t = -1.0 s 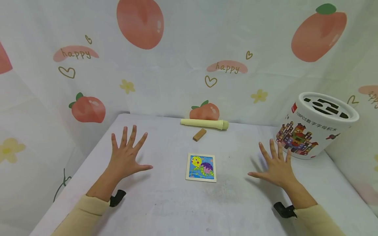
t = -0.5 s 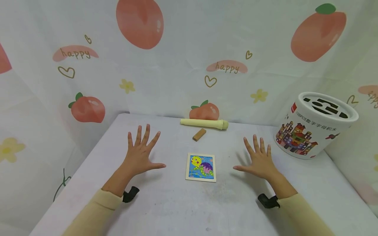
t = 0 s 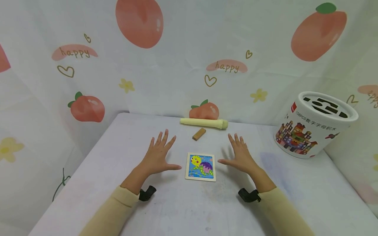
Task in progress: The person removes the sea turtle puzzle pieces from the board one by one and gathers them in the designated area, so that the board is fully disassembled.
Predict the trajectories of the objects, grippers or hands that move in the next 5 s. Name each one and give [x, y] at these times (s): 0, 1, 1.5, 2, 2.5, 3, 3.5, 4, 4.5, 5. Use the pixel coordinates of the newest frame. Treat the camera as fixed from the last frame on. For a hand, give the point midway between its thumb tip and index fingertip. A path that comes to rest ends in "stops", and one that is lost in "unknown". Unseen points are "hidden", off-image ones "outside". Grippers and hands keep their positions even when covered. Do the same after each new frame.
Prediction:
left hand: [176, 153] [188, 161] [189, 164] stops
right hand: [223, 148] [198, 152] [191, 158] stops

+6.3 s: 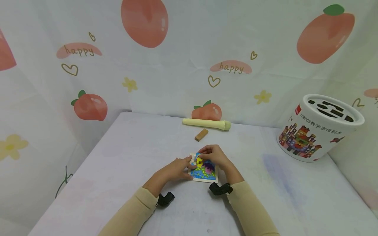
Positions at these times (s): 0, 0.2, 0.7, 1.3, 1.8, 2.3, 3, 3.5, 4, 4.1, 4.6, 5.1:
blue and yellow corner puzzle piece: [199, 159] [203, 158] [217, 159] [227, 160] [228, 161] [228, 161] [228, 161] [228, 161] [228, 161] [228, 161] hidden hidden
right hand: [197, 155] [201, 155] [216, 156] [226, 157] [227, 158] [227, 158] [226, 159] [226, 158] [226, 157] [224, 156] [208, 157] [201, 160]

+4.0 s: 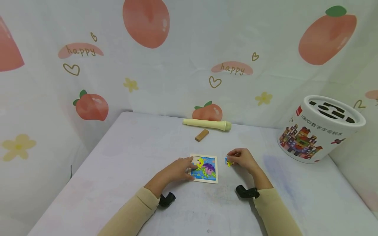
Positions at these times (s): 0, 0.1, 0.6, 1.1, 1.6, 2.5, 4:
right hand: [226, 157] [225, 156] [209, 158] [202, 160] [201, 159] [200, 159] [204, 158]

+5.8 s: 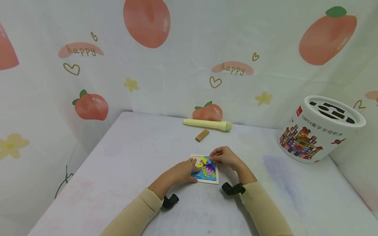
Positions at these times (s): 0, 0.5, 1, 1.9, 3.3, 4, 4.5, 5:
blue and yellow edge puzzle piece: [206, 160] [219, 161] [233, 161] [240, 163] stops
right hand: [209, 159] [221, 159] [235, 160] [242, 162] [241, 164] [241, 164] [227, 159] [210, 160]

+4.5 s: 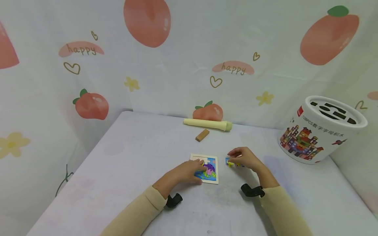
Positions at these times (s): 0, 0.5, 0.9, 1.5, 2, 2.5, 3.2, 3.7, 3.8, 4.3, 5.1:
blue corner puzzle piece: [211, 161] [211, 161] [211, 161] [211, 161] [211, 161] [211, 161] [214, 160] [227, 159] [231, 159] [243, 160] [251, 164]
right hand: [227, 159] [210, 160] [208, 161] [208, 161] [208, 160] [210, 159] [215, 158] [228, 157] [232, 156] [244, 157] [251, 161]

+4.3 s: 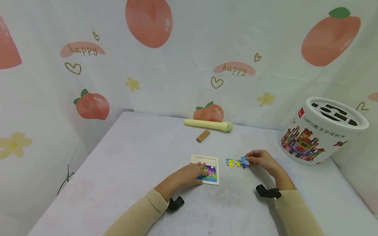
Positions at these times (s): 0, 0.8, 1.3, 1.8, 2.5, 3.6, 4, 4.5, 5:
blue corner puzzle piece: [244, 161] [252, 164] stops
right hand: [245, 158] [252, 162] [252, 163] [252, 163] [250, 166] [248, 161] [229, 158] [205, 161] [196, 168]

